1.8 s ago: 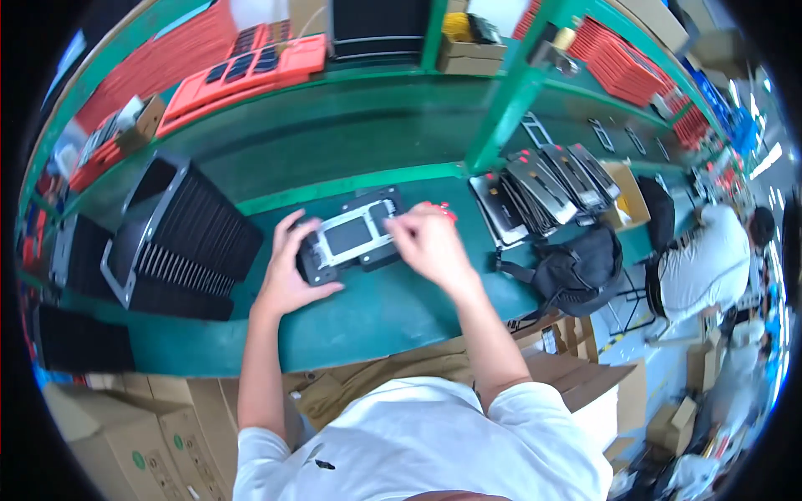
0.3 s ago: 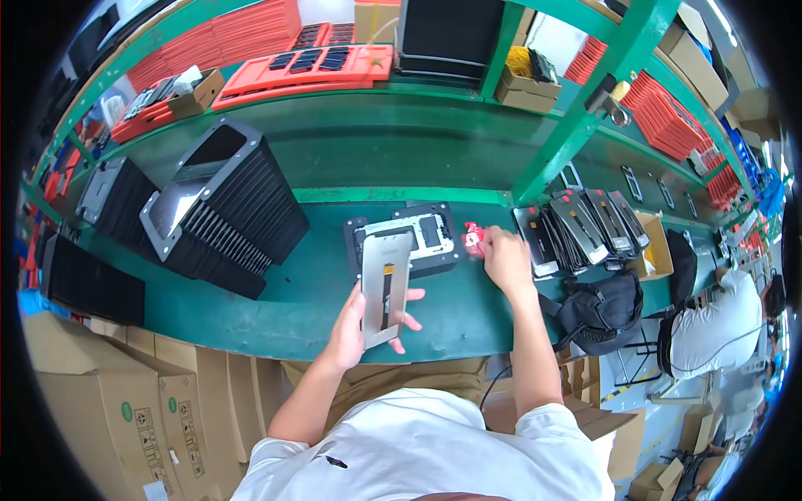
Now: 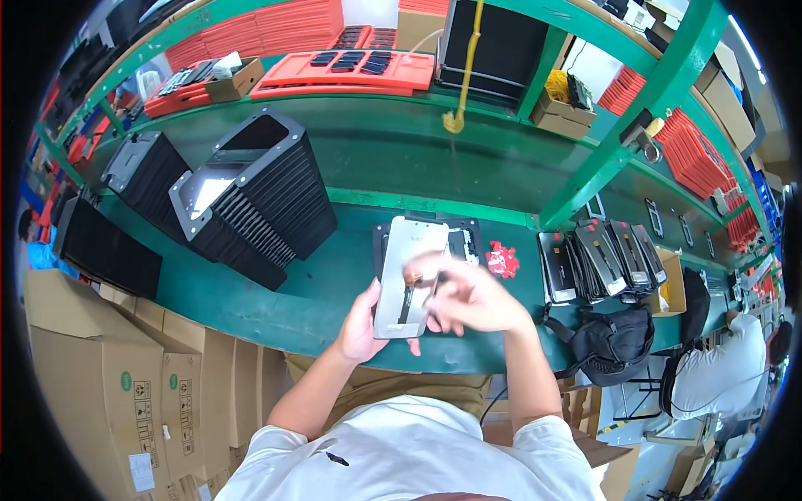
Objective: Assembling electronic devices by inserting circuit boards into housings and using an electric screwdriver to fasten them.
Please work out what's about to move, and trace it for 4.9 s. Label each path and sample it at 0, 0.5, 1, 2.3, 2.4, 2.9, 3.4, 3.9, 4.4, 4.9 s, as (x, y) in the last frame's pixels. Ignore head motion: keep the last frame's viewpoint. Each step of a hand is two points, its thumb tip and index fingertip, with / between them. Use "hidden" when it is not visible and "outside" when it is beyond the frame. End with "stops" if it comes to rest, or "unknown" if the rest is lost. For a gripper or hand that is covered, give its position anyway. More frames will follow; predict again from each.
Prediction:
black plastic fixture tray: (430, 247) (430, 247) (430, 247) (430, 256) (429, 256) (424, 252) (434, 253) (410, 243) (242, 156) (241, 159)
phone screen with silver back: (410, 276) (410, 240) (436, 239) (432, 252) (430, 250) (430, 250) (430, 250) (411, 238) (240, 152) (240, 154)
thin tool on yellow cord: (454, 129) (454, 129) (454, 129) (454, 129) (454, 129) (446, 266) (433, 309) (471, 257) (490, 158) (491, 156)
left hand: (372, 277)/(424, 275) (392, 271)/(393, 216) (423, 262)/(430, 209) (392, 270)/(398, 229) (395, 277)/(406, 238) (393, 274)/(408, 238) (397, 297)/(412, 243) (391, 290)/(407, 233) (220, 224)/(198, 170) (321, 453)/(176, 429)
right hand: (441, 281)/(432, 276) (508, 209)/(496, 208) (473, 233)/(468, 219) (483, 223)/(487, 196) (483, 191)/(485, 167) (441, 260)/(458, 286) (418, 319)/(431, 318) (460, 254)/(466, 283) (506, 174)/(516, 152) (692, 377)/(716, 346)

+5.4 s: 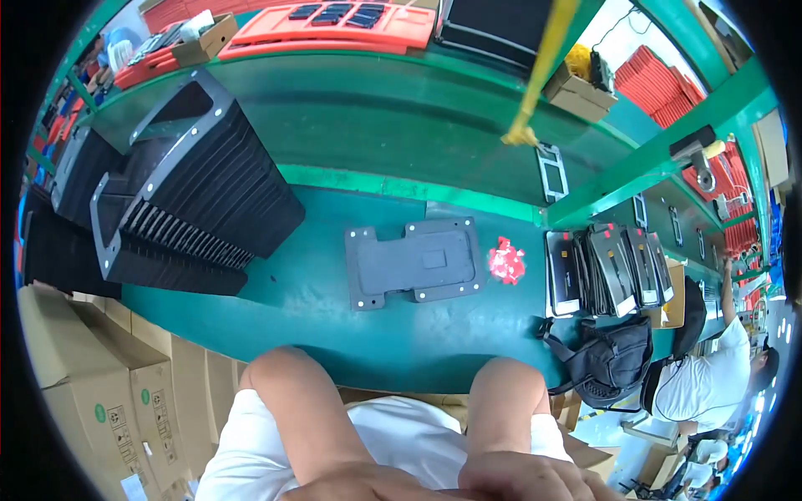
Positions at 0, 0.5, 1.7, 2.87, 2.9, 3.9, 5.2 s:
silver phone frame: (551, 173) (551, 173) (533, 154) (417, 261) (418, 262) (412, 259) hidden
phone screen with silver back: (563, 272) (563, 272) (563, 272) (563, 272) (563, 272) (563, 272) (521, 255)
left hand: outside outside (330, 229)/(314, 158) (397, 214)/(385, 180) (400, 224)/(388, 185) (381, 266)/(388, 203) (506, 329)/(564, 240)

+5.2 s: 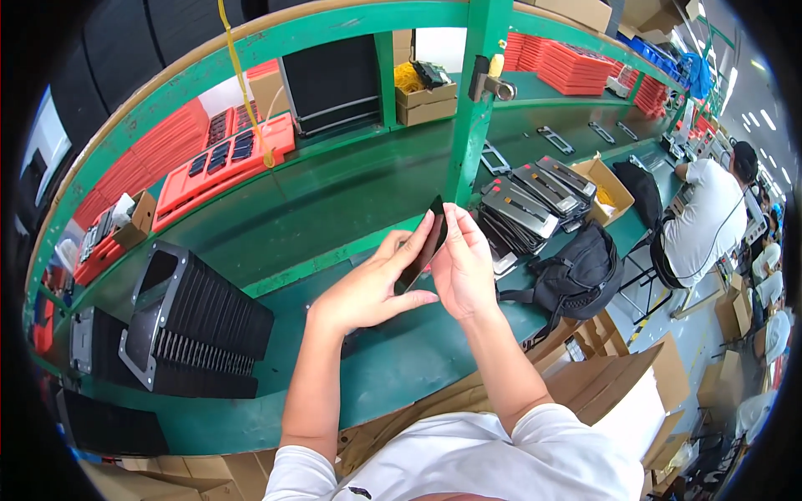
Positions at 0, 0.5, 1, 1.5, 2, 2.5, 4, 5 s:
phone screen with silver back: (422, 245) (342, 193) (356, 241) (346, 290) (371, 279) (368, 288) (349, 299) (349, 299)
thin tool on yellow cord: (271, 163) (271, 163) (271, 163) (271, 163) (271, 163) (271, 163) (298, 167) (371, 336)
left hand: (435, 299)/(429, 214) (347, 215)/(336, 188) (320, 236)/(365, 233) (343, 320)/(315, 273) (372, 309)/(344, 263) (368, 321)/(339, 278) (359, 346)/(341, 299) (357, 336)/(334, 287)
right hand: (449, 213)/(438, 207) (417, 235)/(421, 230) (383, 295)/(368, 299) (382, 242)/(376, 244) (383, 263)/(374, 247) (384, 284)/(377, 248) (299, 147)/(284, 181) (371, 338)/(375, 346)

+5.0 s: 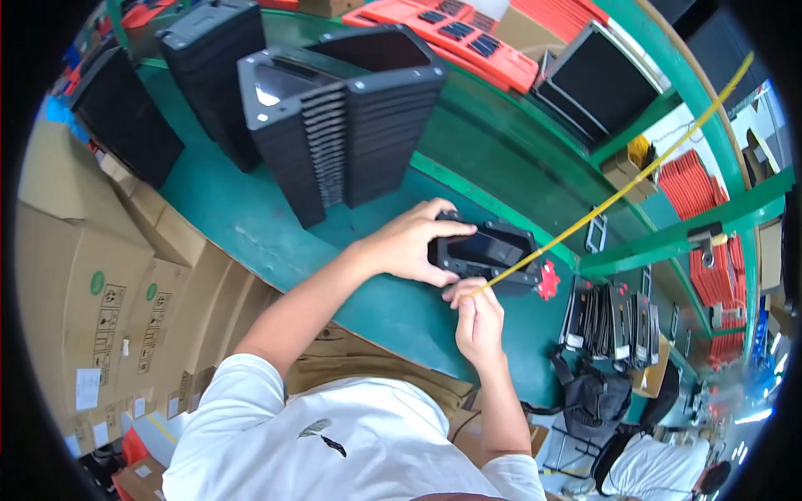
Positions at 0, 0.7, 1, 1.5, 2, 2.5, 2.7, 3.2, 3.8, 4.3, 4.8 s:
black plastic fixture tray: (484, 250) (482, 254) (460, 239) (317, 64) (339, 64) (351, 60) stops
black plastic fixture tray: hidden hidden (491, 269) (491, 269) (491, 269) (491, 269) (483, 265) (488, 260) stops
silver phone frame: (597, 232) (597, 232) (597, 232) (588, 224) (578, 215) (568, 206) (519, 190) (527, 194) (481, 260) (494, 259) (494, 259)
phone screen with silver back: (485, 247) (481, 253) (462, 239) (324, 57) (343, 58) (351, 54) stops
phone screen with silver back: (578, 313) (578, 313) (578, 313) (578, 313) (578, 313) (578, 313) (578, 313) (578, 313) (578, 313) (573, 302) (511, 256)
thin tool on yellow cord: (469, 297) (490, 290) (616, 320) (612, 202) (591, 163) stops
left hand: (441, 278)/(469, 228) (444, 283)/(468, 234) (431, 287)/(476, 265) (257, 123)/(254, 68) (269, 116)/(268, 63) (408, 299)/(447, 237) (410, 298)/(449, 228) (428, 286)/(466, 210) (433, 284)/(471, 232) (438, 274)/(466, 229) (494, 301)/(503, 262)
right hand: (459, 295)/(453, 303) (485, 266)/(493, 306) (637, 276)/(606, 317) (623, 216)/(602, 213) (613, 199)/(596, 201) (558, 207)/(563, 212) (545, 194)/(547, 194) (542, 206)/(548, 209) (493, 267)/(501, 274) (563, 308)/(577, 303) (519, 292)/(528, 271)

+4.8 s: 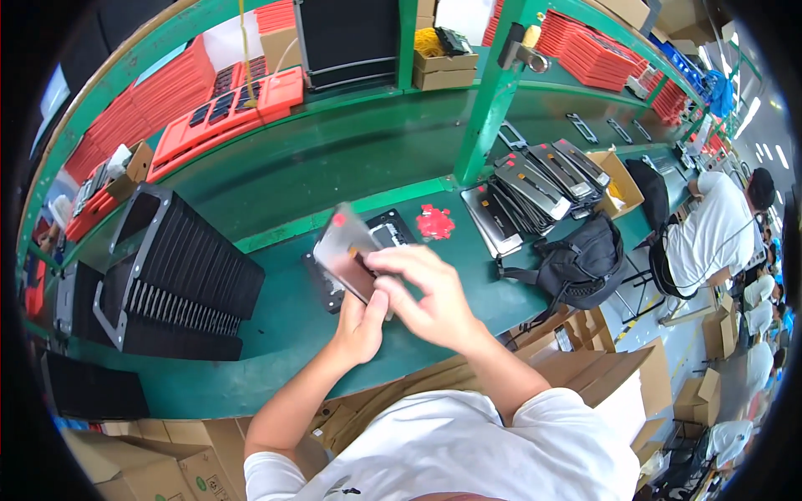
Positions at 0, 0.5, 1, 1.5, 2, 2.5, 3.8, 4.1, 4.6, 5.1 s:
phone screen with silver back: (353, 254) (370, 251) (347, 246) (348, 253) (354, 249) (380, 240) (364, 257) stops
thin tool on yellow cord: (251, 106) (251, 106) (251, 106) (251, 106) (251, 106) (251, 106) (251, 106) (251, 106) (361, 279) (370, 288)
left hand: (385, 293)/(377, 251) (373, 298)/(364, 244) (304, 246)/(357, 236) (306, 255)/(358, 252) (350, 278)/(317, 217) (376, 269)/(351, 212) (339, 293)/(331, 254) (343, 297)/(336, 256) (353, 310)/(341, 255) (354, 304)/(343, 253)
right hand: (392, 270)/(384, 248) (406, 235)/(403, 238) (390, 221)/(380, 208) (379, 286)/(357, 282) (410, 207)/(405, 205) (399, 225)/(395, 223) (409, 250)/(395, 221) (320, 121)/(319, 102) (346, 299)/(395, 304) (358, 289)/(382, 308)

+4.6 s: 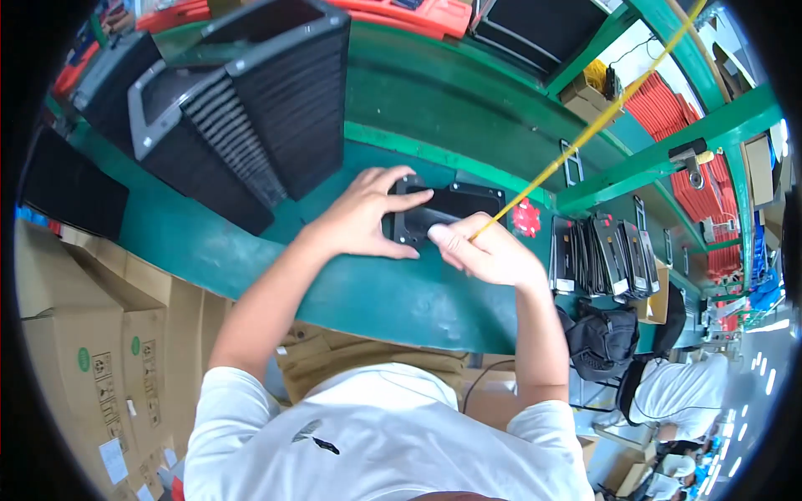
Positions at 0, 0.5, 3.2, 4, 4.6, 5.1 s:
black plastic fixture tray: (449, 213) (452, 215) (234, 50) stops
silver phone frame: (571, 163) (571, 163) (571, 163) (571, 163) (571, 163) (515, 146)
thin tool on yellow cord: (461, 240) (455, 251) (529, 41) (529, 41) hidden hidden
left hand: (407, 256)/(432, 199) (411, 251)/(435, 198) (456, 141)/(452, 92) (417, 272)/(424, 207) (397, 255)/(433, 205) (404, 248)/(428, 170)
right hand: (429, 248)/(463, 279) (437, 243)/(442, 273) (598, 495)/(634, 489) (648, 347)/(660, 338) (558, 114)/(556, 105) (526, 137)/(528, 137)

